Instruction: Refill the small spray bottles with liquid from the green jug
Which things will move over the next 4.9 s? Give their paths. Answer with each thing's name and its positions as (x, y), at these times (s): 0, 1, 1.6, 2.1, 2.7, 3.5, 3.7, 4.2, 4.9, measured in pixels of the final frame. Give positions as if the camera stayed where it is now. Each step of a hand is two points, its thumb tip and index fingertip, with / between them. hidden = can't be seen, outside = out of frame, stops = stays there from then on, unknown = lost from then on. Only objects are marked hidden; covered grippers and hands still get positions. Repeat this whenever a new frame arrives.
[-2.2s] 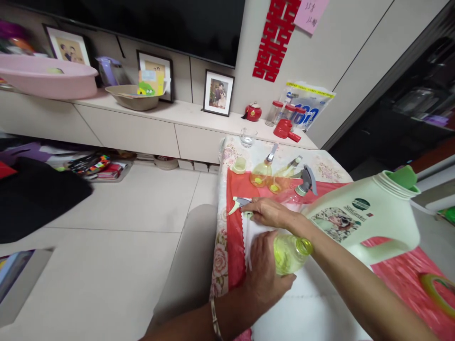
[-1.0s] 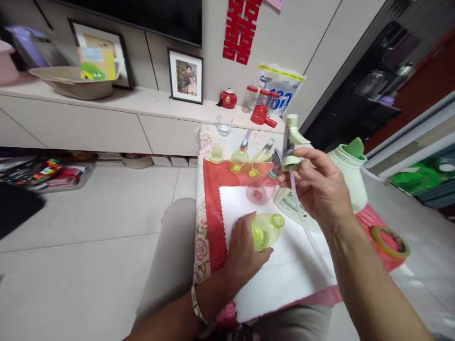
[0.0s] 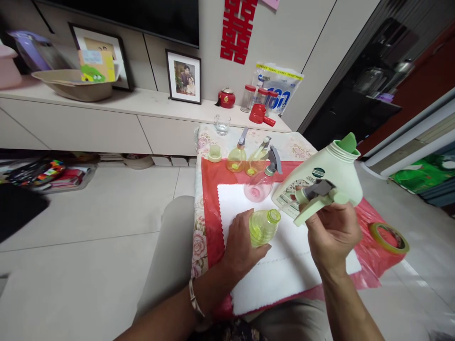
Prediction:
grey and pale green trigger spray head with tube: (319, 195) (288, 211) (284, 213) (282, 208) (278, 202) (286, 204) (287, 203) (284, 204) (282, 205)
left hand: (263, 245)/(254, 211) (264, 245)/(256, 212) (263, 244)/(257, 213) (264, 244)/(257, 213) (264, 245)/(255, 212) (264, 245)/(256, 213) (266, 243)/(254, 211) (254, 231)/(257, 207) (273, 219)/(273, 210)
right hand: (301, 209)/(318, 202) (279, 223)/(281, 205) (273, 223)/(277, 209) (276, 223)/(275, 208) (278, 223)/(275, 207) (272, 223)/(276, 209) (268, 221)/(277, 210) (265, 217)/(277, 210) (262, 225)/(272, 212)

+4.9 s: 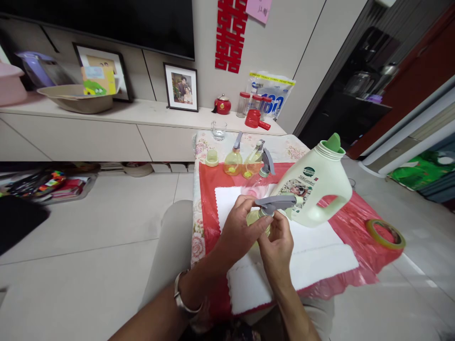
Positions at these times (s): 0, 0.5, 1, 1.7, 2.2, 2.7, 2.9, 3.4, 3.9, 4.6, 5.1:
grey and pale green trigger spray head with tube: (275, 204) (275, 204) (275, 202) (275, 202) (274, 201) (277, 204) (276, 206) (277, 208) (277, 210) (269, 208) (274, 213)
left hand: (267, 217)/(266, 209) (268, 217)/(269, 205) (268, 213)/(272, 201) (267, 213)/(273, 202) (267, 218)/(270, 202) (272, 218)/(271, 206) (269, 214)/(267, 204) (268, 214)/(266, 205) (268, 211)/(262, 209) (264, 214)/(266, 207) (264, 215)/(266, 206)
right hand: (257, 224)/(267, 211) (247, 230)/(257, 209) (248, 230)/(257, 209) (248, 230)/(256, 209) (248, 230)/(255, 208) (249, 230)/(256, 215) (249, 230)/(256, 215) (249, 232)/(254, 216) (273, 220)/(268, 205) (263, 218)/(268, 206) (263, 226)/(266, 206)

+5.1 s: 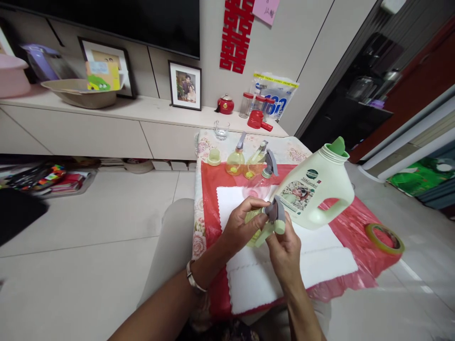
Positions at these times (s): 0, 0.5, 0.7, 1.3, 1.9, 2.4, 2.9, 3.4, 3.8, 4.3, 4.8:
yellow-green translucent spray bottle body: (257, 230) (259, 230) (262, 233) (267, 232) (272, 231) (274, 227) (274, 226) (275, 226) (274, 226) (277, 227) (271, 224)
grey and pale green trigger spray head with tube: (277, 214) (282, 215) (281, 209) (286, 197) (285, 186) (282, 175) (281, 175) (277, 172) (284, 173) (285, 176) (284, 178)
left hand: (267, 216)/(269, 206) (271, 218)/(270, 209) (276, 212)/(272, 202) (284, 200)/(284, 199) (284, 189)/(287, 187) (283, 180)/(282, 179) (280, 180)/(279, 179) (275, 178)/(277, 180) (279, 181)/(275, 179) (281, 186)/(276, 179) (278, 185)/(273, 180)
right hand: (266, 227)/(269, 207) (250, 233)/(253, 215) (255, 236)/(262, 209) (270, 241)/(279, 204) (287, 228)/(275, 210) (290, 237)/(284, 208) (291, 237)/(277, 209) (294, 238)/(267, 227) (292, 230)/(266, 224) (295, 231)/(267, 229) (288, 226)/(268, 221)

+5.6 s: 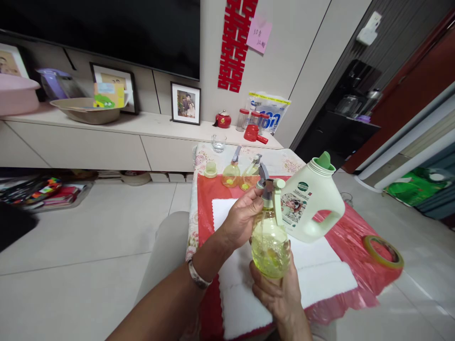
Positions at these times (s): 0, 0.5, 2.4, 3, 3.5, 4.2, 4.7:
yellow-green translucent spray bottle body: (270, 245) (266, 240) (266, 239) (271, 238) (279, 235) (275, 238) (273, 239)
grey and pale green trigger spray head with tube: (273, 189) (274, 189) (278, 192) (283, 194) (285, 189) (293, 205) (292, 211)
left hand: (269, 199)/(271, 191) (268, 198)/(267, 191) (269, 201)/(271, 194) (272, 202)/(278, 195) (292, 244)/(286, 214) (282, 259)/(275, 222) (281, 258)/(271, 224)

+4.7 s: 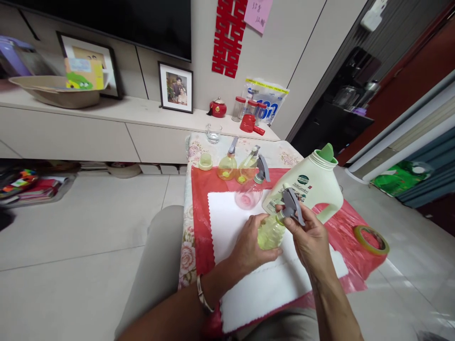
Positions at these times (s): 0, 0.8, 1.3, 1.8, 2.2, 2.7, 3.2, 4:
grey and pale green trigger spray head with tube: (291, 205) (285, 214) (284, 212) (283, 212) (283, 212) (284, 214) (282, 213) (289, 218)
left hand: (279, 251)/(269, 217) (275, 241)/(273, 219) (275, 239)/(271, 216) (275, 238)/(270, 219) (272, 236)/(270, 217) (274, 238)/(271, 218) (272, 237)/(272, 219) (275, 244)/(260, 217)
right hand: (284, 218)/(289, 197) (279, 229)/(288, 208) (275, 228)/(301, 208) (274, 228)/(307, 208) (272, 227)/(305, 209) (274, 227)/(305, 209) (272, 226)/(304, 210) (274, 236)/(305, 217)

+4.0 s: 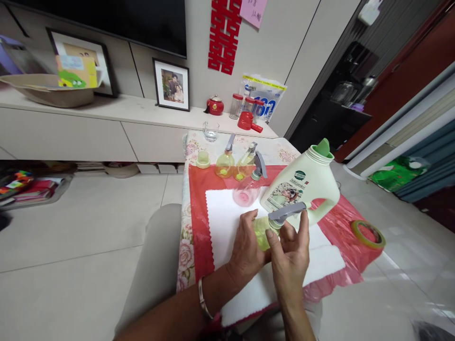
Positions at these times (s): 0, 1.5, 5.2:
yellow-green translucent spray bottle body: (264, 232) (272, 252) (334, 180)
grey and pale green trigger spray head with tube: (286, 213) (307, 203) (343, 166)
left hand: (273, 239)/(257, 213) (270, 249)/(276, 229) (258, 196)/(246, 172)
right hand: (271, 231)/(302, 213) (288, 261)/(278, 223) (332, 215)/(327, 205)

